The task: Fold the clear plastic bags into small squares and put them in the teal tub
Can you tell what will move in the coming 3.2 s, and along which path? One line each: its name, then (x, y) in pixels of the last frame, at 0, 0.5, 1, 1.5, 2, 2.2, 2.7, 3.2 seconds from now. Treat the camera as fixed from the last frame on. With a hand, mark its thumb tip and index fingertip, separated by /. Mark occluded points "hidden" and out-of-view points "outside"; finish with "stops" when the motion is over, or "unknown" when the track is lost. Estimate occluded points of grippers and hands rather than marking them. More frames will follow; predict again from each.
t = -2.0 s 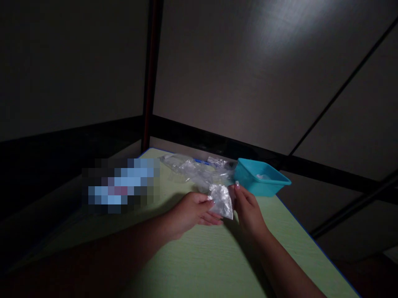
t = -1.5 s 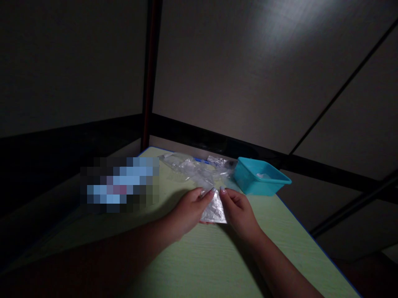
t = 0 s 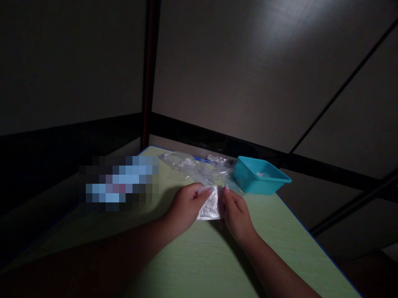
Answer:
small folded clear plastic square: (210, 204) (210, 197) (212, 190) (214, 189) (215, 198) (214, 202) stops
left hand: (213, 191)/(207, 200) (219, 195)/(218, 193) (219, 195)/(216, 197) (220, 201)/(215, 200) (223, 211)/(218, 208) (219, 197)/(216, 196) (210, 189)/(208, 196) (214, 194)/(208, 197)
right hand: (223, 188)/(221, 206) (220, 189)/(221, 203) (223, 188)/(222, 203) (226, 186)/(225, 201) (227, 186)/(227, 196) (226, 187)/(224, 197) stops

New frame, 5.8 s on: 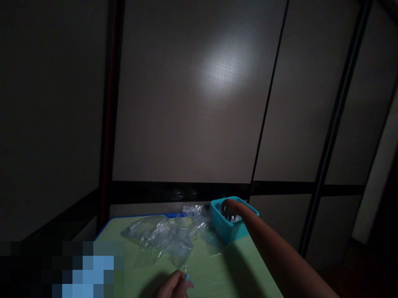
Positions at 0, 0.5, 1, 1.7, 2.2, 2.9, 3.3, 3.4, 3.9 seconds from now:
clear plastic glove: (174, 243) (174, 243) (174, 243) (174, 243) (176, 246) (181, 247) (181, 246) (182, 245) (180, 261)

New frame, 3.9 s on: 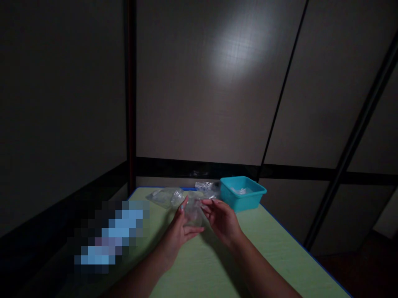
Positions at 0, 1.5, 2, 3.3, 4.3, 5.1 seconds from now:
clear plastic glove: (193, 212) (189, 234) (190, 228) (194, 226) (189, 216) (187, 212)
left hand: (182, 206)/(186, 199) (195, 218)/(192, 214) (188, 214)/(190, 212) (180, 205)/(184, 205) (177, 204)/(182, 197) (172, 203)/(174, 195)
right hand: (214, 202)/(206, 202) (201, 210)/(203, 207) (209, 203)/(211, 207) (209, 203)/(211, 206) (205, 214)/(206, 217) (206, 211)/(210, 216)

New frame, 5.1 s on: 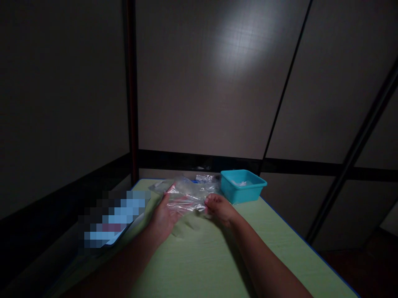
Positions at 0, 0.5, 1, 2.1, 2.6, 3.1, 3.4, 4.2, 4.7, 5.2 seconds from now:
clear plastic glove: (187, 201) (185, 200) (181, 198) (180, 202) (181, 201) (179, 201) (175, 199) (178, 205) (194, 228) (192, 229)
left hand: (172, 192)/(174, 185) (170, 192)/(174, 187) (166, 191)/(166, 186) (170, 191)/(172, 184) (172, 190)/(174, 184) (171, 191)/(174, 184) (167, 190)/(170, 184) (163, 189)/(168, 184) (187, 201)/(204, 202) (193, 212)/(203, 211)
right hand: (205, 200)/(209, 205) (201, 208)/(209, 213) (206, 199)/(214, 203) (192, 213)/(190, 211) (200, 218)/(194, 213) (199, 216)/(191, 216) (201, 216)/(195, 215) (195, 218)/(202, 224) (216, 185)/(203, 197) (207, 202)/(210, 204)

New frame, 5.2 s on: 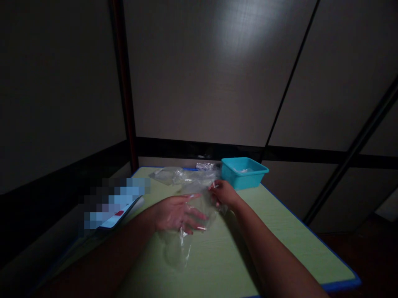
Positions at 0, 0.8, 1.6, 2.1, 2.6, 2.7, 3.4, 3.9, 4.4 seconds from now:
clear plastic glove: (192, 214) (197, 221) (198, 241) (196, 236) (193, 231) (193, 232) (198, 239) (199, 235) (199, 234)
left hand: (193, 197)/(203, 196) (176, 180)/(181, 185) (199, 232)/(200, 202) (199, 222)/(199, 199) (190, 201)/(188, 191) (186, 192)/(186, 187) (193, 208)/(190, 194) (193, 210)/(185, 194) (195, 214)/(190, 196)
right hand: (207, 188)/(211, 190) (208, 189)/(211, 190) (207, 197)/(213, 202) (214, 199)/(214, 199) (206, 189)/(208, 188) (195, 199)/(198, 193) (193, 219)/(192, 199) (198, 206)/(194, 193) (197, 206)/(194, 194)

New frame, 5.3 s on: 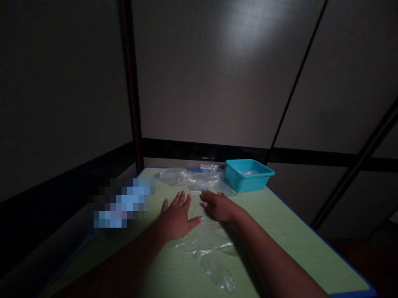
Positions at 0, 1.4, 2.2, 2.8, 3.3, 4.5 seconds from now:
left hand: (203, 218)/(192, 197) (209, 237)/(204, 204) unknown
right hand: (205, 205)/(199, 196) (204, 213)/(203, 193) (207, 227)/(204, 193) (207, 204)/(209, 187) (194, 214)/(191, 199) (204, 218)/(204, 191)

